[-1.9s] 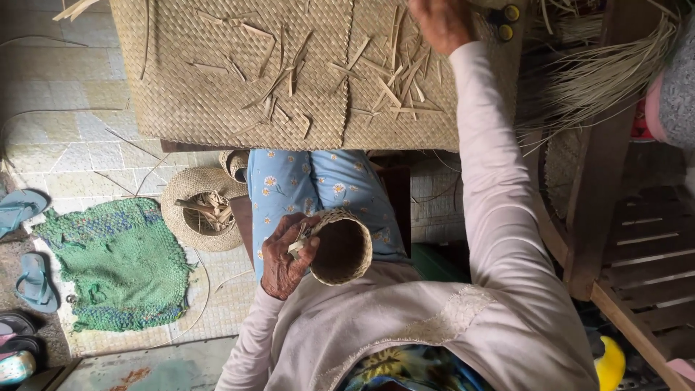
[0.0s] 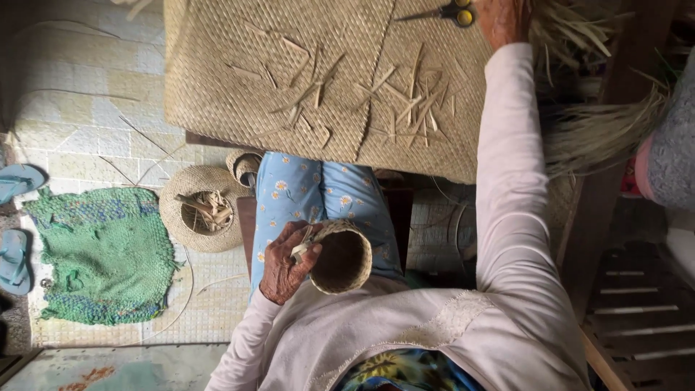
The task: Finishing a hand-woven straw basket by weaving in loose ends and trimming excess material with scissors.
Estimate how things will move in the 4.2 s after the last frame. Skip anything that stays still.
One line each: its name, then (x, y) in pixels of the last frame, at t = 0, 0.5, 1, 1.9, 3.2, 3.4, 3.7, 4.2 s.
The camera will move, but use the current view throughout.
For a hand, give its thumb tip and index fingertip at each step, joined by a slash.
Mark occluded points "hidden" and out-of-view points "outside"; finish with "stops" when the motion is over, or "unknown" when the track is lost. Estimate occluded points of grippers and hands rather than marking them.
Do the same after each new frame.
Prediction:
small woven straw basket: (339, 257) (344, 262) (343, 267) (342, 272) (344, 265) (343, 260) (347, 254) (347, 254)
folded bundle of straw strips: (302, 248) (309, 251) (308, 256) (308, 261) (309, 247) (309, 237) (316, 227) (315, 226)
bunch of straw trimmings: (415, 100) (416, 110) (415, 100) (414, 92) (428, 79) (447, 80) (472, 112) (373, 221)
left hand: (319, 245)/(321, 224) (325, 248)/(327, 230) (323, 255)/(326, 236) (323, 258)/(324, 239) (323, 250)/(324, 235) (324, 240)/(327, 228) (328, 229)/(325, 234) (330, 228)/(323, 234)

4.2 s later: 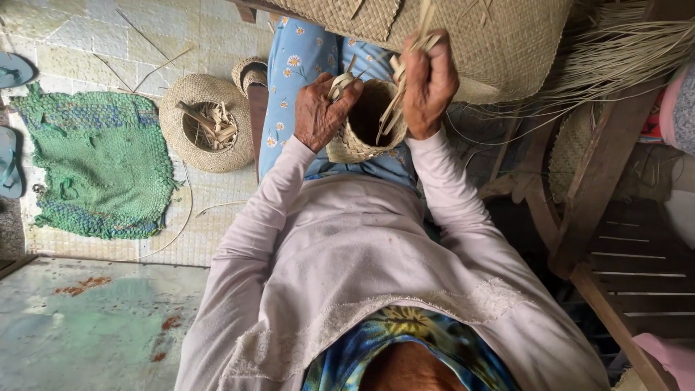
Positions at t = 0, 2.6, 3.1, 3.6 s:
left hand: (358, 84)/(347, 99) (361, 83)/(363, 78) stops

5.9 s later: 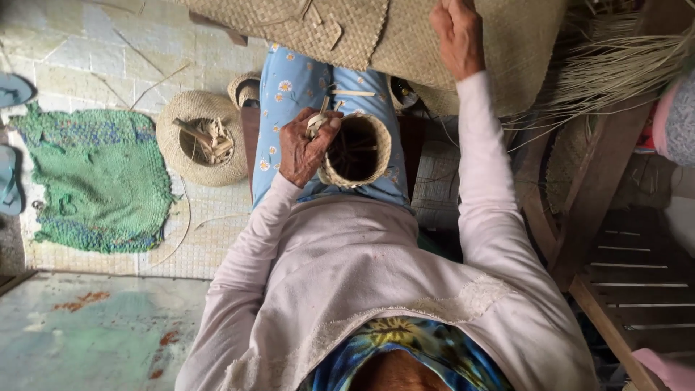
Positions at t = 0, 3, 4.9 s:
bunch of straw trimmings: (309, 15) (351, 11) hidden
left hand: (335, 118)/(341, 116) (328, 111)/(331, 106) (328, 119)/(335, 115)
right hand: (436, 15)/(442, 34) outside (352, 106)/(355, 109)

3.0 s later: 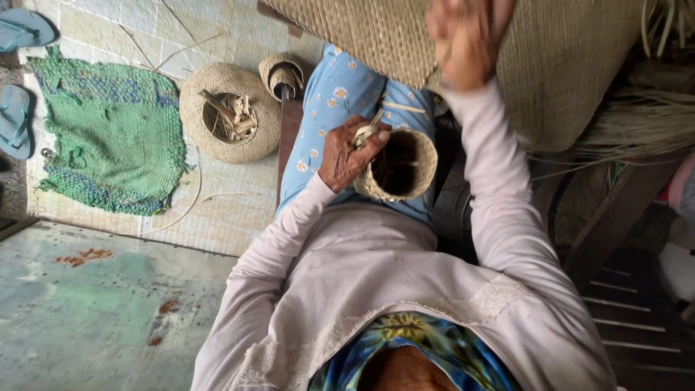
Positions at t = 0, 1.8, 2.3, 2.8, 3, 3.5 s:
right hand: (460, 12)/(440, 14) (419, 137)/(419, 139) unknown

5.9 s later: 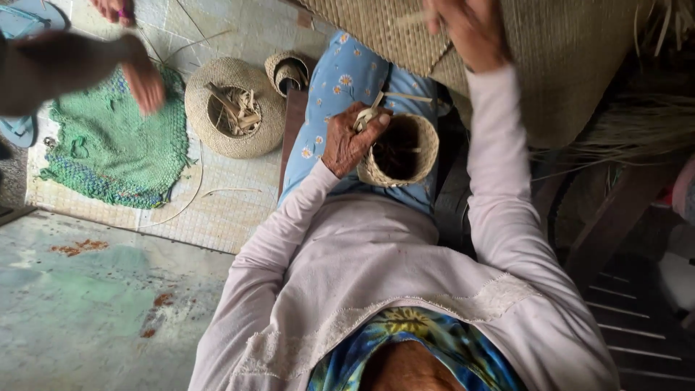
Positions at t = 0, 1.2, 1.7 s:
folded bundle of straw strips: (368, 116) (288, 99) (292, 84)
left hand: (388, 116)/(387, 114) (274, 77)/(328, 73) (306, 75)/(334, 94)
right hand: (439, 13)/(441, 50) (421, 188)/(415, 177) (420, 189)/(416, 177)

